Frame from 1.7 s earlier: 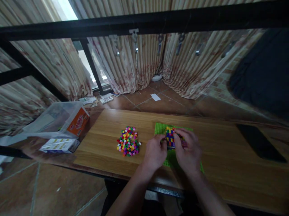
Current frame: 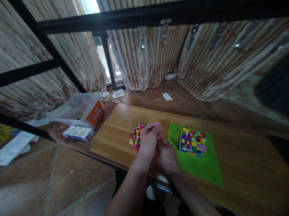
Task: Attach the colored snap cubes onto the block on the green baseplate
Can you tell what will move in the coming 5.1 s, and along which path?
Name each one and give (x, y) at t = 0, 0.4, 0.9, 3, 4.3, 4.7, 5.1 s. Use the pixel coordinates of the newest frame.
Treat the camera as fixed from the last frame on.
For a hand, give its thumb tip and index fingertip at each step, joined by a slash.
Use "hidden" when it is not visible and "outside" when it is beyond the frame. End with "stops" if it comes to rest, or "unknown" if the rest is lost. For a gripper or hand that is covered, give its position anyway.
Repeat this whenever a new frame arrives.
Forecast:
left hand: (162, 127)/(161, 125) (160, 126)/(159, 124) (177, 137)/(178, 134) (184, 144)/(187, 138) (184, 136)/(183, 134) (187, 135)/(190, 138) (191, 136)/(192, 139)
right hand: (155, 145)/(151, 145) (162, 143)/(155, 143) (199, 139)/(197, 138) (194, 134)/(200, 129) (203, 134)/(198, 137) (201, 136)/(198, 138) (200, 137)/(195, 136)

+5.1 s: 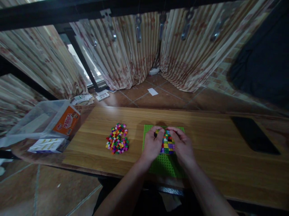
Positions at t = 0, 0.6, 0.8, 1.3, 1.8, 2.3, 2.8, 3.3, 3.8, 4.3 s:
left hand: (163, 130)/(164, 133) (164, 132)/(166, 132) (164, 131)/(167, 132) (164, 131)/(168, 129) (163, 130)/(165, 127) (165, 131)/(164, 126) (164, 131)/(168, 129) stops

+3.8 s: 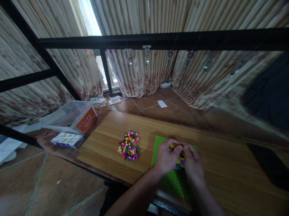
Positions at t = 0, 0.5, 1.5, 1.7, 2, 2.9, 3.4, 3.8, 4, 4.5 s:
left hand: (180, 147)/(181, 146) (176, 146)/(180, 144) (170, 140)/(174, 138) (175, 142)/(176, 139) (179, 149)/(179, 141) (178, 146)/(181, 144) (179, 148)/(181, 144) (179, 148)/(183, 144) (178, 147)/(182, 144) (175, 142)/(181, 143)

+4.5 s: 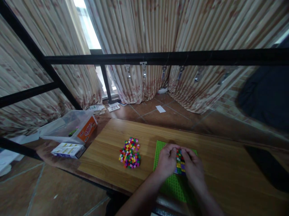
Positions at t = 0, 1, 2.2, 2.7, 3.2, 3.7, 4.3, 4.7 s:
purple snap cube: hidden (138, 166) hidden hidden hidden (180, 159) stops
left hand: (175, 148)/(181, 149) (130, 131)/(129, 129) (155, 142)/(155, 140) (171, 152)/(171, 147) (172, 154)/(171, 146) (174, 155)/(171, 145) (175, 156)/(171, 145) (175, 157)/(170, 145)
right hand: (182, 149)/(179, 150) (140, 168)/(137, 167) (187, 156)/(182, 154) (183, 159)/(178, 153) (183, 159)/(179, 152) (183, 161)/(182, 162) stops

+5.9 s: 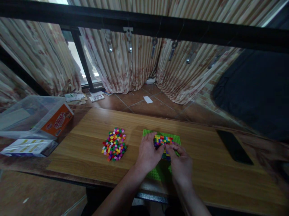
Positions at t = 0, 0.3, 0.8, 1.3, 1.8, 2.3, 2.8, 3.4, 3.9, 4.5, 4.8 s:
left hand: (162, 145)/(157, 133) (162, 145)/(160, 133) (164, 144)/(167, 143) (165, 144)/(169, 144) (154, 140)/(157, 134) (155, 140)/(157, 134) (155, 141)/(157, 134) (144, 132)/(146, 129) (113, 136)/(117, 135) (124, 137)/(124, 138) (129, 136)/(131, 139)
right hand: (167, 145)/(167, 146) (168, 145)/(167, 146) (170, 144)/(169, 144) (169, 144)/(167, 143) (170, 145)/(168, 146) (166, 144)/(167, 143) (164, 144)/(167, 140) (161, 158)/(165, 135) (163, 149)/(169, 133) (167, 145)/(168, 137) (171, 143)/(169, 139)

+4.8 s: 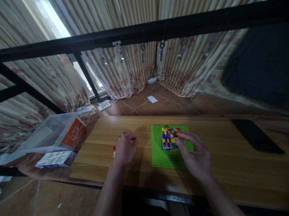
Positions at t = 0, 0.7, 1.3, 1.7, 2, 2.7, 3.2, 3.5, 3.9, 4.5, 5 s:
orange snap cube: (135, 139) (170, 142) (177, 136) (175, 134) hidden hidden hidden hidden hidden hidden hidden
left hand: (137, 139)/(138, 141) (174, 145)/(170, 135) (166, 140)/(162, 135) (167, 142)/(165, 136) (166, 143)/(166, 137) (166, 144)/(165, 137) (166, 143)/(165, 137) (149, 138)/(151, 136) (132, 139)/(134, 140) (156, 136)/(157, 136) (172, 139)/(171, 135)
right hand: (178, 140)/(176, 136) (173, 143)/(167, 142) (179, 135)/(175, 135) (176, 134)/(175, 134) (177, 134)/(178, 133) (177, 132)/(178, 130) (178, 132)/(178, 130) (181, 131)/(180, 129) (181, 132)/(180, 130) (183, 130)/(180, 130) (173, 139)/(169, 136)

